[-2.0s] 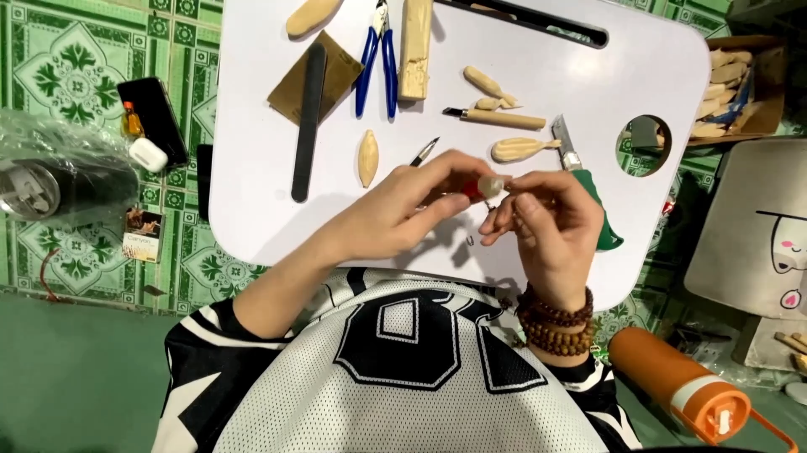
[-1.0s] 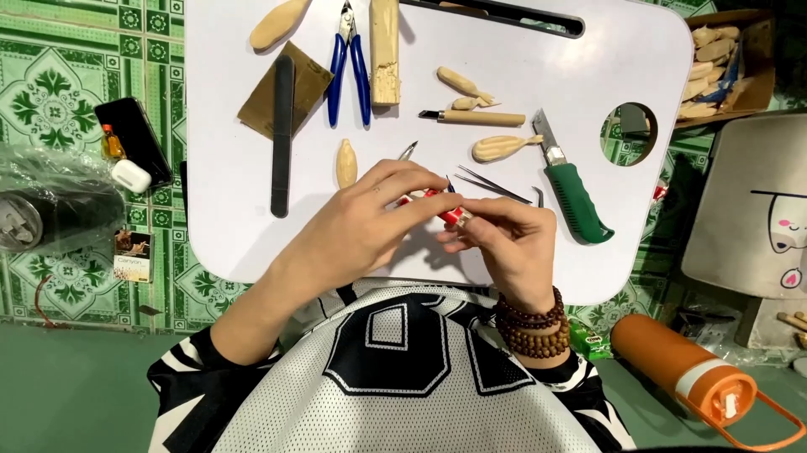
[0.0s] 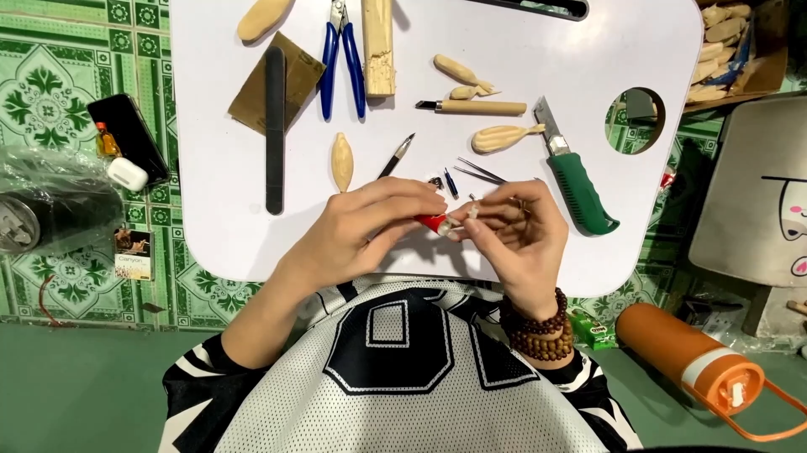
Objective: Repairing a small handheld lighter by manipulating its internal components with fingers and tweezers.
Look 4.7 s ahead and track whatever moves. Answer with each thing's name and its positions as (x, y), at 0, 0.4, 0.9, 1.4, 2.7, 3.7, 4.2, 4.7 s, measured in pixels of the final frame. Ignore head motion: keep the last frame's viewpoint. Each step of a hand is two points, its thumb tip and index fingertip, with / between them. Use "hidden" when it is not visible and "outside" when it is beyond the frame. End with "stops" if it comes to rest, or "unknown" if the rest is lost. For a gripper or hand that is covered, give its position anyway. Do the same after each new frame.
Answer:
red lighter body: (435, 223) (434, 226) (435, 229) (442, 235) (446, 247) (446, 261) stops
tiny white plastic lighter part: (473, 213) (479, 221) (476, 230) (461, 240) hidden hidden hidden hidden
left hand: (416, 220)/(437, 210) (421, 226)/(442, 212) (421, 229)/(442, 216) (424, 236)/(444, 224) (427, 241)/(448, 234) (430, 255)/(449, 248) (430, 254)/(448, 244) (436, 259)/(450, 252)
right hand: (478, 217)/(495, 195) (478, 225)/(488, 215) (464, 233)/(482, 232) (463, 239)/(471, 248) (464, 251)/(461, 237) (465, 255)/(458, 253) (456, 271)/(465, 250) (460, 263)/(470, 252)

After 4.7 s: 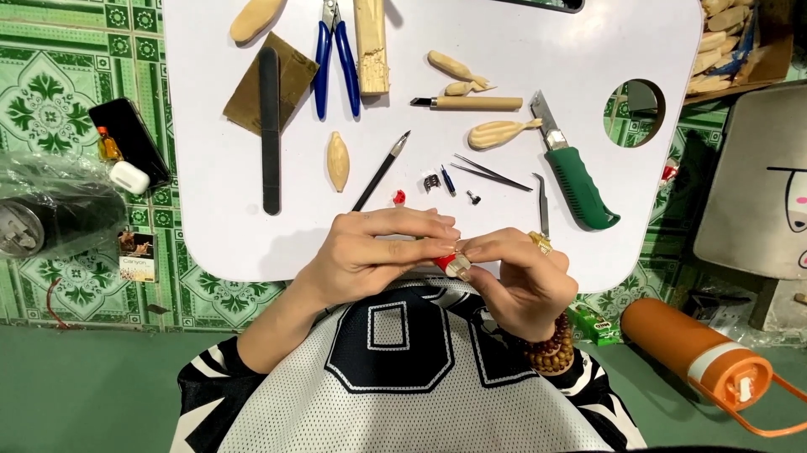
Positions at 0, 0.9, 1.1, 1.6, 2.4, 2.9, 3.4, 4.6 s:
red lighter body: (449, 263) (470, 415) (477, 410) (484, 369) (467, 323) (463, 296) (454, 267) (456, 239)
left hand: (437, 260)/(450, 252) (449, 445)/(482, 441) (447, 441)/(476, 437) (463, 367)/(483, 364) (448, 319)/(468, 311) (434, 292)/(461, 285) (429, 271)/(454, 256) (459, 248)/(472, 206)
right hand: (460, 263)/(470, 252) (544, 429)/(539, 436) (539, 420)/(536, 422) (490, 380)/(526, 367) (472, 322)/(500, 309) (473, 301)/(498, 292) (481, 279)/(471, 254) (460, 252)/(473, 237)

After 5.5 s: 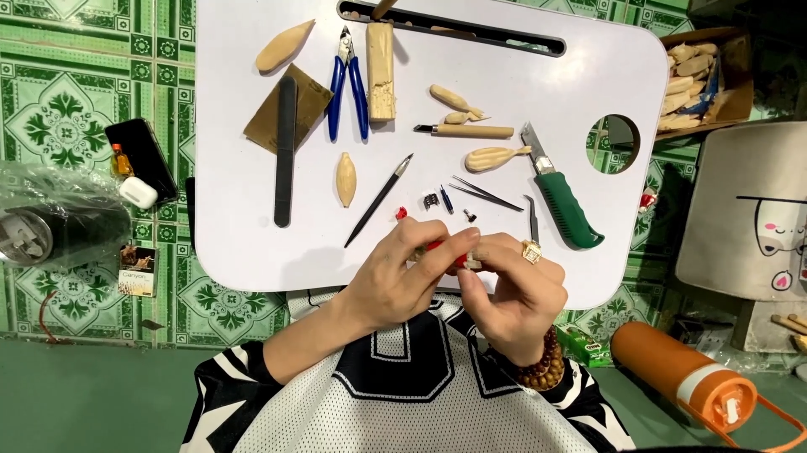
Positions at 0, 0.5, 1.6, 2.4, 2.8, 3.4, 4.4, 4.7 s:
red lighter body: (455, 258) (452, 253) (426, 247) (425, 240) (421, 237) (422, 249) stops
left hand: (451, 255)/(476, 229) (447, 249)/(475, 230) (427, 267)/(461, 255) (433, 250)/(445, 235) (419, 238)/(427, 220) (425, 246)/(431, 240) (429, 255)/(431, 248) (428, 257)/(432, 250)
right hand: (458, 266)/(464, 257) (469, 255)/(457, 253) (459, 257)/(450, 250) (455, 252)/(451, 259) (469, 234)/(464, 244) (440, 266)/(436, 254) (436, 262)/(442, 256) (434, 266)/(440, 263)

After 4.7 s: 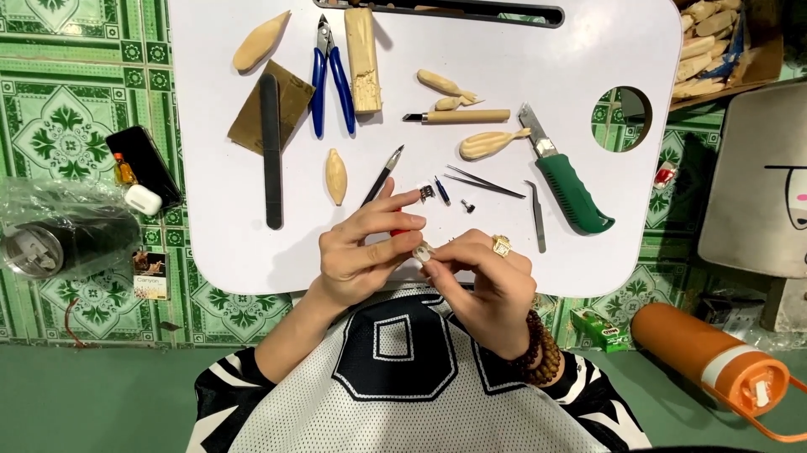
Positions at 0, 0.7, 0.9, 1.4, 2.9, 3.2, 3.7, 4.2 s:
right hand: (427, 257)/(432, 254) (432, 251)/(429, 244) (438, 254)/(440, 231) (441, 256)/(434, 251) (427, 252)/(430, 243) (431, 245)/(430, 244) (432, 243)/(434, 242) (433, 253)/(428, 247)

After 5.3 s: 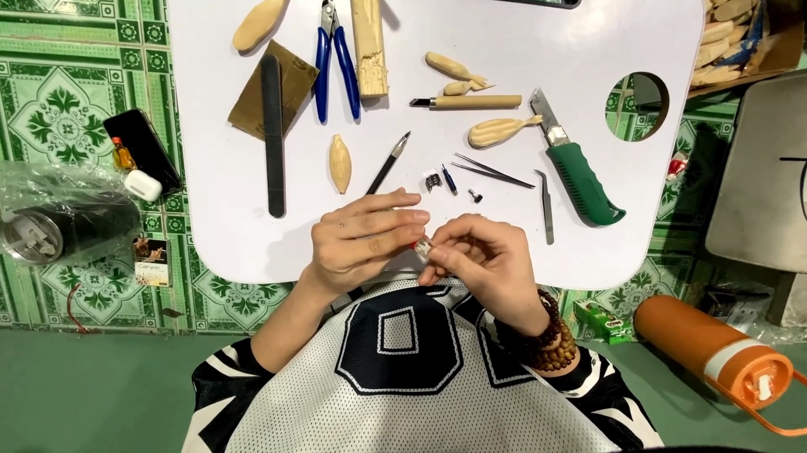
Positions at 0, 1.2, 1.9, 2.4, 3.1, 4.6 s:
red lighter body: (421, 247) (434, 280) (428, 276) (426, 268) (432, 257) (417, 240)
left hand: (416, 239)/(425, 236) (424, 268)/(442, 264) (424, 268)/(440, 259) (418, 266)/(437, 250) (432, 264)/(438, 239) (411, 247)/(426, 226)
right hand: (434, 251)/(430, 246) (446, 279)/(444, 264) (440, 280)/(438, 266) (439, 275)/(438, 260) (437, 267)/(451, 258) (433, 244)/(429, 241)

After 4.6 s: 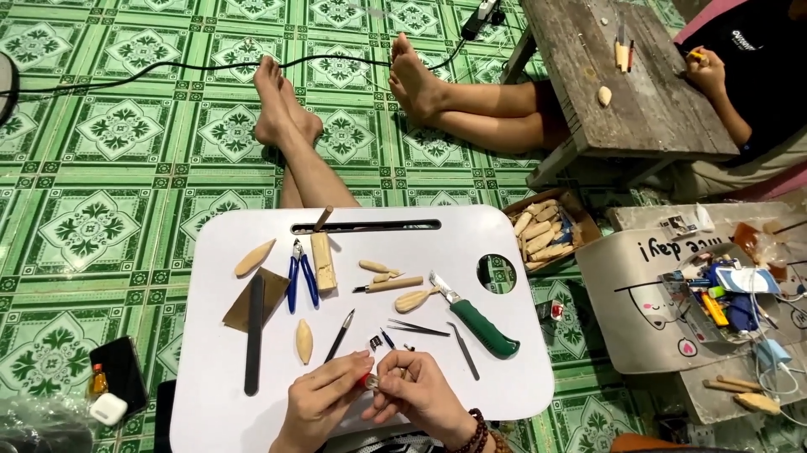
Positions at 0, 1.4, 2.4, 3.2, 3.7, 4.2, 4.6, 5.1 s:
red lighter body: (367, 380) (367, 371) (369, 373) (369, 361) (372, 360) (369, 364) (367, 360) (371, 367)
left hand: (364, 391)/(370, 364) (361, 381)/(369, 357) (368, 379)/(372, 359) (370, 371)/(371, 344) (370, 373)/(374, 346) (371, 377)/(373, 348) (369, 374)/(371, 344) (364, 370)/(373, 351)
right hand: (378, 378)/(376, 380) (380, 375)/(377, 384) (377, 375)/(379, 387) (380, 376)/(372, 359) (383, 372)/(371, 356) (384, 375)/(371, 359) (381, 369)/(372, 360) (383, 362)/(377, 360)

